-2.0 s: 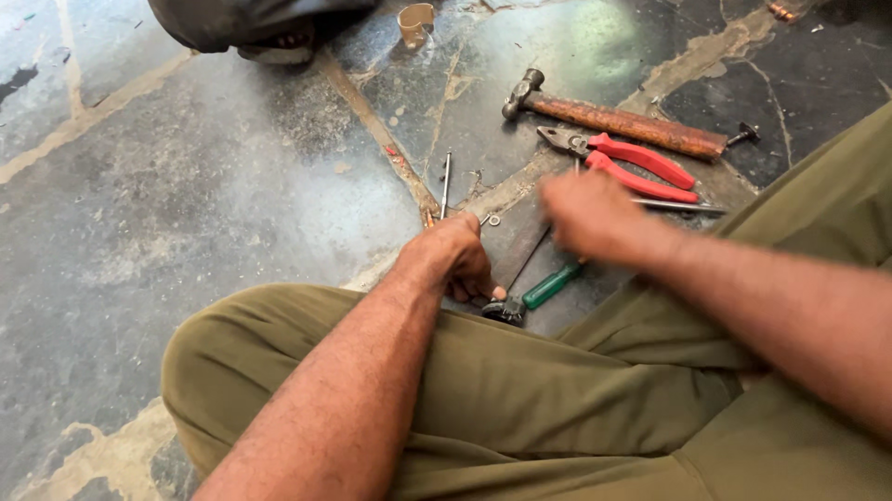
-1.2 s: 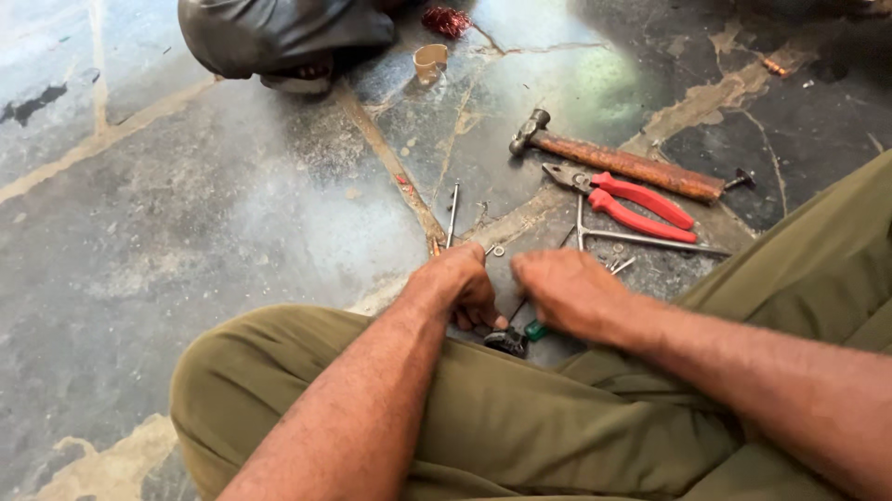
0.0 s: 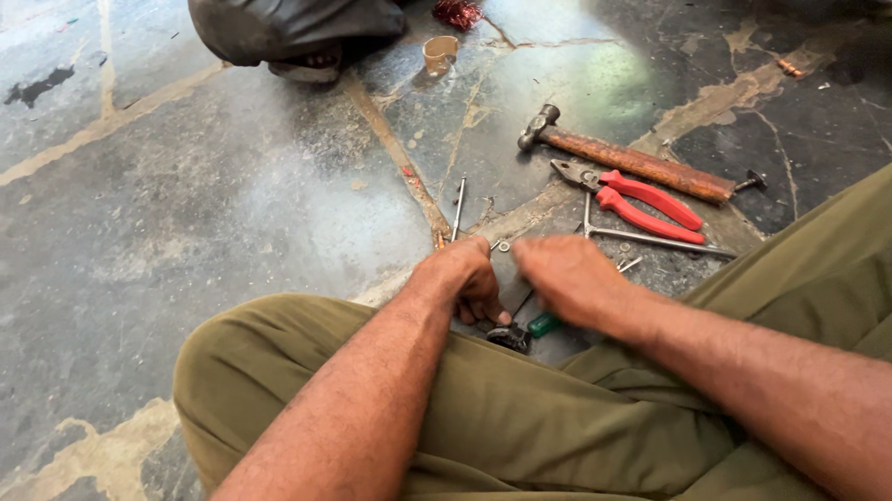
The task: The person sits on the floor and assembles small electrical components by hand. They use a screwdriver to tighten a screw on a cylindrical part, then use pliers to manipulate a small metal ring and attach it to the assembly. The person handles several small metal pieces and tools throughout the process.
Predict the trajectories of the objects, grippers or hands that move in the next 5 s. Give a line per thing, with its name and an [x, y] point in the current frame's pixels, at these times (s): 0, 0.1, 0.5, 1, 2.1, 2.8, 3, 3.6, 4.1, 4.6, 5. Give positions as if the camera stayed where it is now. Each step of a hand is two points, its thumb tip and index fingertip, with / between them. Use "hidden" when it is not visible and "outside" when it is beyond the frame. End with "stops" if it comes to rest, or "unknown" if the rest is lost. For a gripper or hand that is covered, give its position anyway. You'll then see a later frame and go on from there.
right hand: [540, 272]/[532, 253] [551, 250]/[549, 235] [555, 244]/[560, 231] [551, 254]/[560, 242] [534, 280]/[539, 263] [545, 260]/[552, 252] [538, 278]/[537, 264] [524, 280]/[529, 263] [536, 254]/[547, 244] [551, 261]/[556, 249] [530, 290]/[541, 276]

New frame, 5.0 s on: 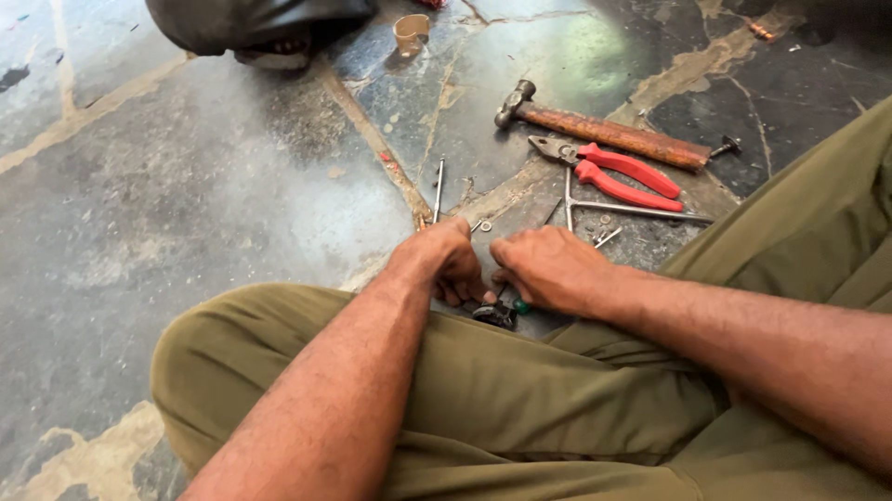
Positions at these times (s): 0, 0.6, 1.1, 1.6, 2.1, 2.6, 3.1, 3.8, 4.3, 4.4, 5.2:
right hand: [515, 264]/[525, 250] [514, 249]/[528, 234] [518, 247]/[532, 234] [523, 240]/[534, 225] [509, 245]/[523, 227] [518, 247]/[526, 230] [523, 246]/[523, 232] [527, 226]/[544, 216] [527, 231]/[543, 216] [536, 221]/[554, 208] [518, 270]/[519, 256]

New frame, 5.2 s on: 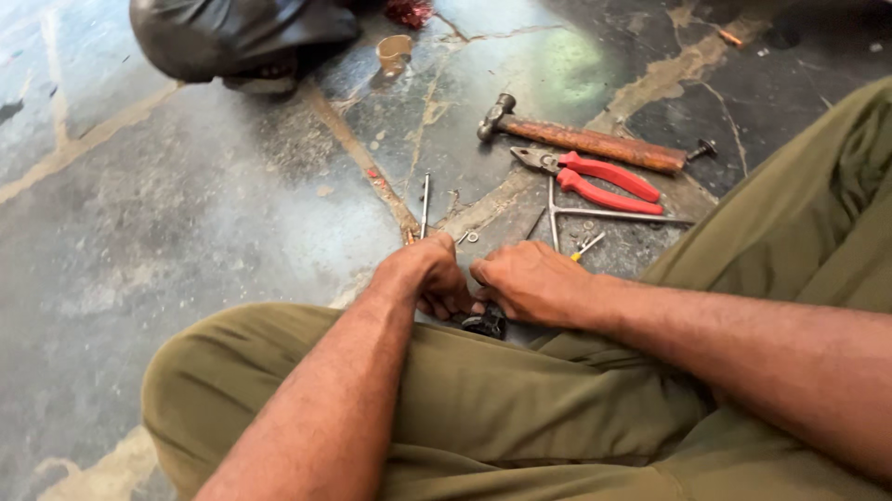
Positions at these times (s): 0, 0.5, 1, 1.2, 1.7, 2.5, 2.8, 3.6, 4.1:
small copper cylindrical part: hidden [501, 122] [499, 121] [498, 121] [496, 120] [487, 147] [486, 152] [491, 153] [497, 157]
left hand: [479, 312]/[452, 307] [475, 264]/[440, 264] [479, 218]/[452, 216] [481, 217]/[454, 217] [478, 215]/[453, 213] [470, 155]/[467, 174] [460, 123]/[476, 135] [479, 151]/[482, 142] [478, 154]/[476, 140]
right hand: [505, 280]/[505, 265] [502, 99]/[501, 133] [519, 89]/[528, 114] [514, 94]/[515, 109] [503, 106]/[497, 125] [495, 137]/[484, 133] [496, 153]/[490, 142] [494, 160]/[486, 147] [491, 169]/[484, 152]

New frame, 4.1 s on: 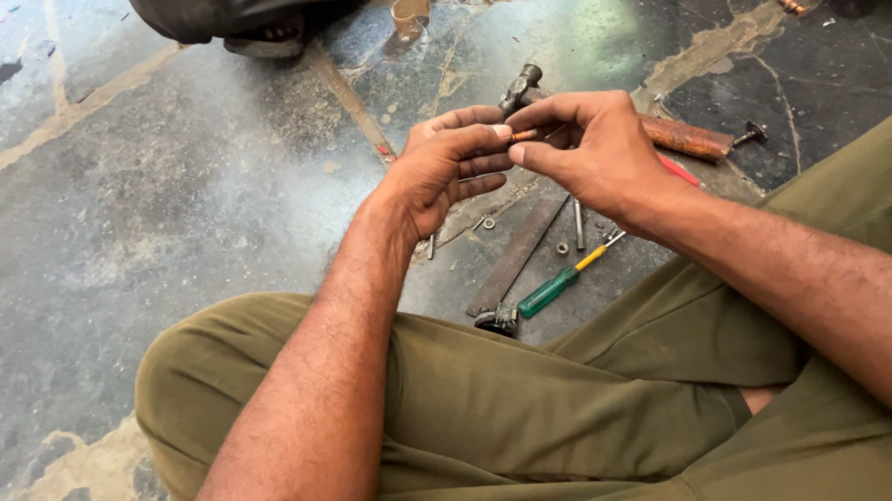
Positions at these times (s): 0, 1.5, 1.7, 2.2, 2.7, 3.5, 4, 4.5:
left hand: [502, 132]/[500, 115] [492, 122]/[491, 106] [491, 121]/[488, 105] [493, 123]/[493, 108] [501, 142]/[498, 131] [501, 281]/[474, 268] stops
right hand: [516, 149]/[509, 129] [518, 141]/[522, 110] [519, 137]/[522, 109] [517, 132]/[524, 113] [529, 151]/[526, 137] [536, 218]/[556, 205] [549, 212]/[564, 197] [547, 217]/[558, 207]

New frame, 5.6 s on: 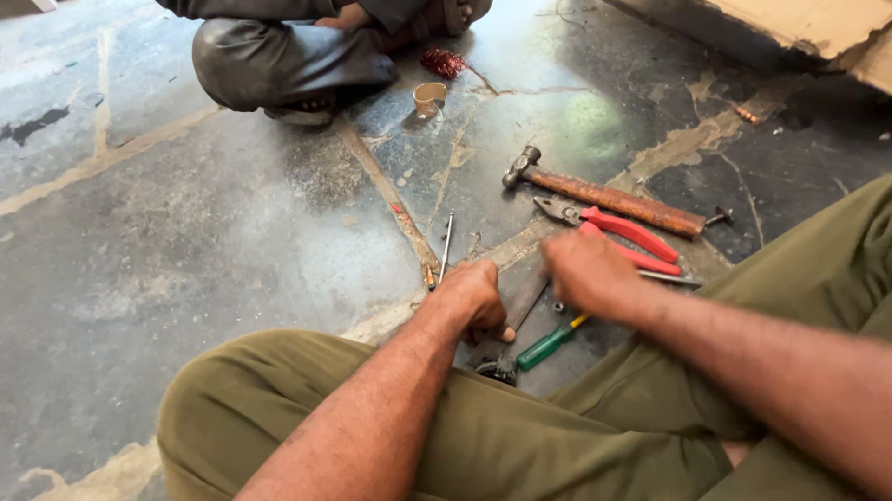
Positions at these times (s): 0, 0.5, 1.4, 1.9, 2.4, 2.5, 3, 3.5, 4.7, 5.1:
left hand: [507, 335]/[482, 324] [507, 335]/[482, 325] [509, 332]/[483, 323] [508, 331]/[482, 321] [509, 334]/[482, 324] [509, 333]/[481, 324] [508, 331]/[484, 321] [510, 329]/[484, 315] [510, 328]/[484, 301] [510, 329]/[484, 305]
right hand: [550, 278]/[556, 271] [543, 272]/[554, 264] [544, 276]/[547, 266] [544, 271]/[551, 266] [547, 283]/[540, 269] [557, 274]/[555, 267] [546, 281]/[541, 269] [539, 268]/[538, 259] [534, 263]/[539, 250] [525, 285]/[535, 274]

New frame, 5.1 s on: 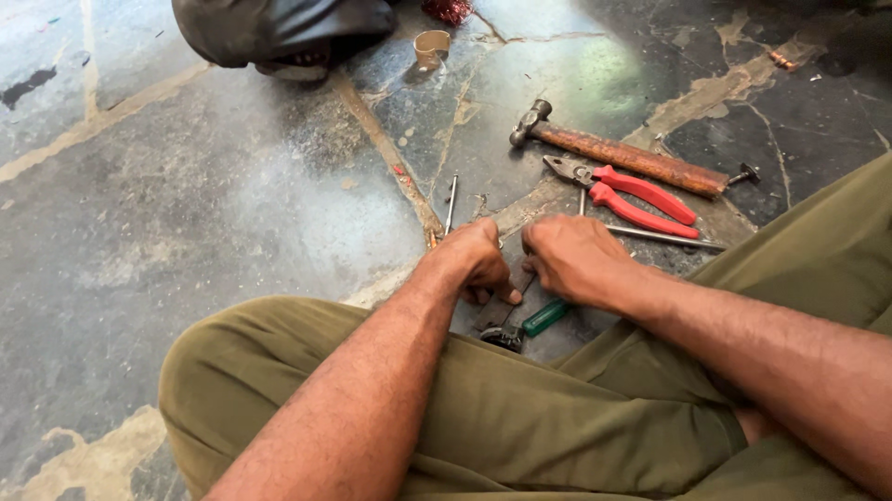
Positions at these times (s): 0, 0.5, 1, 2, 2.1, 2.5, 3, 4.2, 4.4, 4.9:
left hand: [517, 297]/[491, 272] [517, 299]/[489, 283] [518, 298]/[491, 283] [519, 302]/[493, 291] [518, 303]/[493, 290] [518, 302]/[492, 289] [518, 301]/[493, 291] [517, 304]/[489, 274] stops
right hand: [534, 252]/[544, 241] [539, 241]/[552, 232] [538, 244]/[547, 233] [551, 241]/[560, 231] [542, 253]/[552, 240] [540, 260]/[547, 248] [553, 244]/[559, 236] [527, 275]/[536, 264] [526, 284]/[535, 274] [538, 253]/[547, 241]

